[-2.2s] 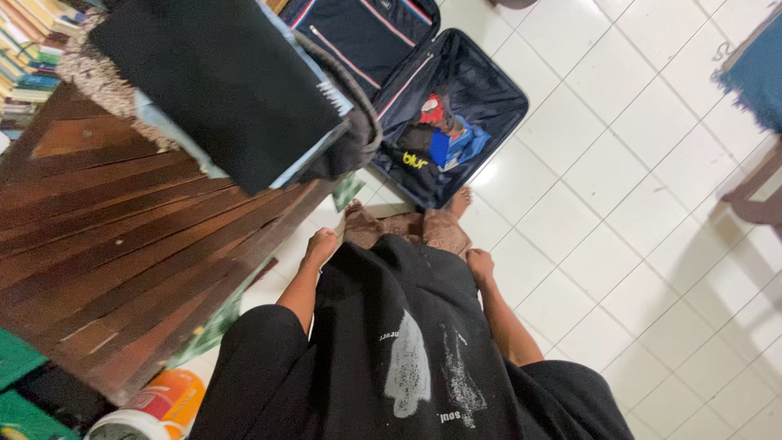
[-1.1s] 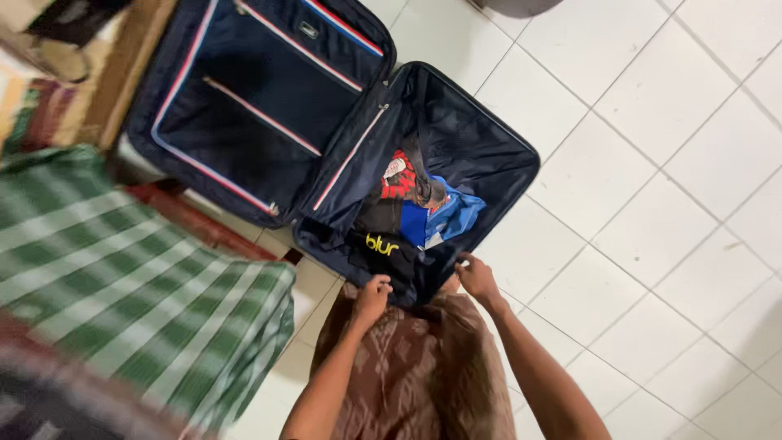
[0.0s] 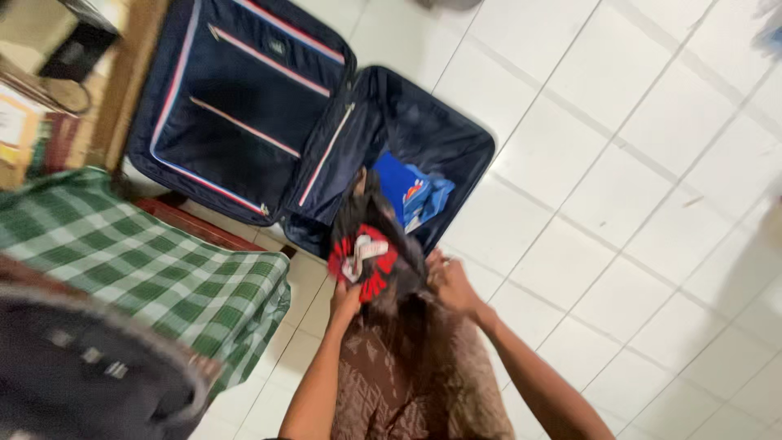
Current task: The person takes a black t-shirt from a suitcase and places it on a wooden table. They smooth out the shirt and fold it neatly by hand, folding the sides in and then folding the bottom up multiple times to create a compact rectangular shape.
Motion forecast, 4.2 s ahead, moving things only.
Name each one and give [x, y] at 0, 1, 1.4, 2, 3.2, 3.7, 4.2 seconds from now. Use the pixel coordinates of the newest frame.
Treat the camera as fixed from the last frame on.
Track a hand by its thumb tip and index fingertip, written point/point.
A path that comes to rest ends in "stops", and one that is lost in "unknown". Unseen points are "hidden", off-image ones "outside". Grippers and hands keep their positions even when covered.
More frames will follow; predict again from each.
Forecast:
black t-shirt with red print: [373, 254] [388, 319] [366, 366] outside outside outside outside
left hand: [360, 282]/[356, 285] [447, 297]/[437, 275] [442, 288]/[443, 278] [363, 299]/[361, 288] unknown
right hand: [434, 277]/[436, 280] [453, 277]/[449, 273] [463, 291]/[471, 265] [409, 287]/[403, 273] outside outside [11, 61]/[34, 59]

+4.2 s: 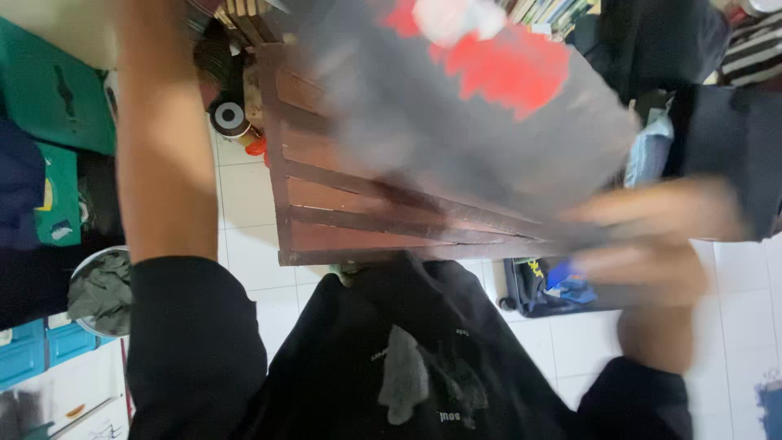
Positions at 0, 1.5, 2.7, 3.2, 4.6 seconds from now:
black t-shirt with red print: [470, 110] [394, 167] [399, 172] [398, 171] [400, 166]
left hand: [155, 12]/[195, 13] [286, 276]/[272, 271] [327, 221]/[297, 203] [334, 232]/[297, 208] [345, 229]/[306, 209]
right hand: [506, 237]/[496, 218] [498, 267]/[507, 268] [487, 204]/[491, 191] [483, 115]/[499, 87] [481, 102]/[481, 79]

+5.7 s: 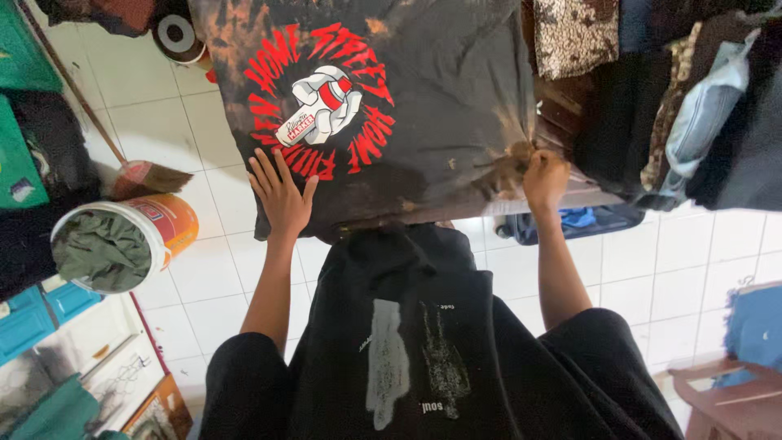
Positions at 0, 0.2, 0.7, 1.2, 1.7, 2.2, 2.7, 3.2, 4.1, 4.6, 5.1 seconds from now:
black t-shirt with red print: [379, 92] [376, 96] [375, 110] [376, 123] [385, 127] [389, 137] [386, 137] [377, 126] outside [371, 91] [376, 107]
left hand: [316, 177]/[275, 152] [275, 197]/[241, 192] [252, 215]/[275, 209] [232, 240]/[243, 249] [245, 254]/[255, 256] [243, 251]/[253, 247] [245, 245]/[264, 238] [152, 202]/[169, 187] outside [195, 202]/[198, 200] [228, 239]/[234, 244]
right hand: [535, 158]/[535, 158] [531, 185]/[547, 185] [526, 208]/[525, 207] [548, 198]/[552, 202] [527, 210]/[528, 207] [532, 220]/[529, 221] [530, 222]/[526, 223] [595, 146]/[587, 152] unknown

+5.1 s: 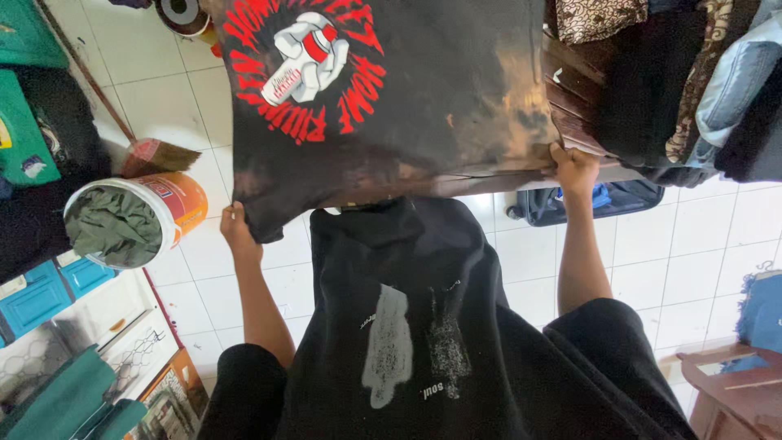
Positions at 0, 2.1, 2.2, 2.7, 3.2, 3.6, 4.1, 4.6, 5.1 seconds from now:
black t-shirt with red print: [385, 67] [360, 37] [361, 39] [377, 81] [386, 115] [378, 115] [385, 117] stops
left hand: [237, 203]/[242, 208] outside outside [303, 119]/[270, 91] [251, 207]/[274, 206] [255, 220]/[264, 227] [260, 235]/[280, 240] [278, 238]/[276, 233] [280, 220]/[256, 194]
right hand: [553, 145]/[551, 163] outside outside [459, 144]/[470, 114] [500, 193]/[497, 176] [517, 188]/[512, 182] [519, 193]/[517, 180] [517, 193]/[518, 186] [523, 190]/[521, 180]

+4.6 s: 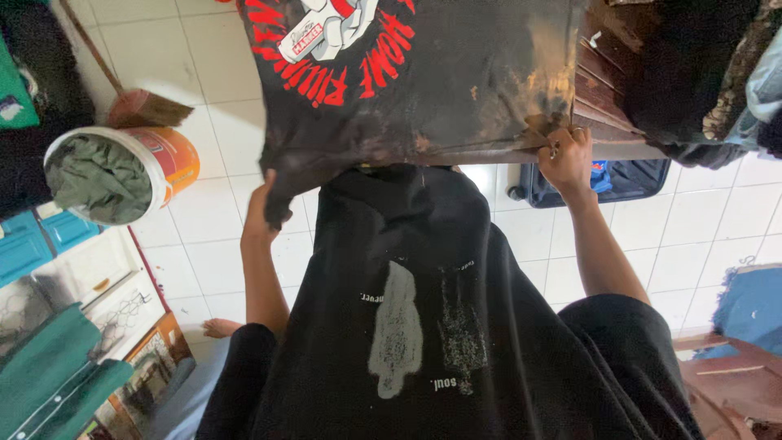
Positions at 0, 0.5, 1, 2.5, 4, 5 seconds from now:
black t-shirt with red print: [413, 55] [416, 49] [407, 33] [407, 2] [425, 53] [410, 70]
left hand: [285, 184]/[282, 180] [288, 164]/[262, 133] [241, 176]/[247, 151] [196, 45]/[206, 52] [267, 134]/[266, 141] [254, 122]/[262, 147]
right hand: [550, 148]/[551, 140] [557, 144]/[557, 132] [560, 143]/[557, 133] [571, 22]/[571, 28] [390, 150]/[397, 148] [362, 139]/[367, 152]

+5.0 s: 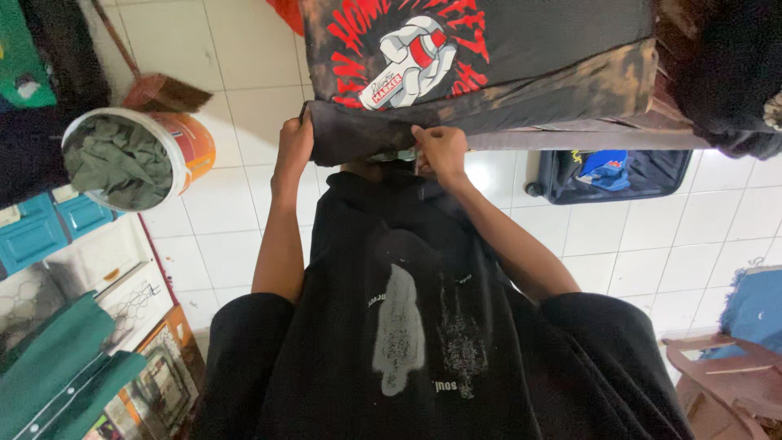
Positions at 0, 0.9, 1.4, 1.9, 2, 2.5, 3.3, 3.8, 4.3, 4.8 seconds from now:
black t-shirt with red print: [470, 61] [469, 61] [471, 62] [474, 64] [475, 63] [469, 66] [462, 69] [458, 50] [451, 47] [451, 52]
left hand: [306, 109]/[310, 136] [307, 108]/[309, 140] [306, 109]/[310, 135] [308, 105]/[312, 125] [309, 104]/[312, 122] [312, 104]/[305, 127] [308, 103]/[304, 108] [284, 114]/[278, 113] [292, 144]/[288, 136] [287, 162]/[263, 154]
right hand: [416, 130]/[419, 143] [402, 127]/[407, 137] [391, 127]/[397, 138] [394, 128]/[403, 131] [394, 126]/[405, 136] [438, 100]/[421, 96] [610, 82]/[618, 49] [636, 71]/[660, 46] [606, 124]/[612, 124] [613, 142]/[614, 139]

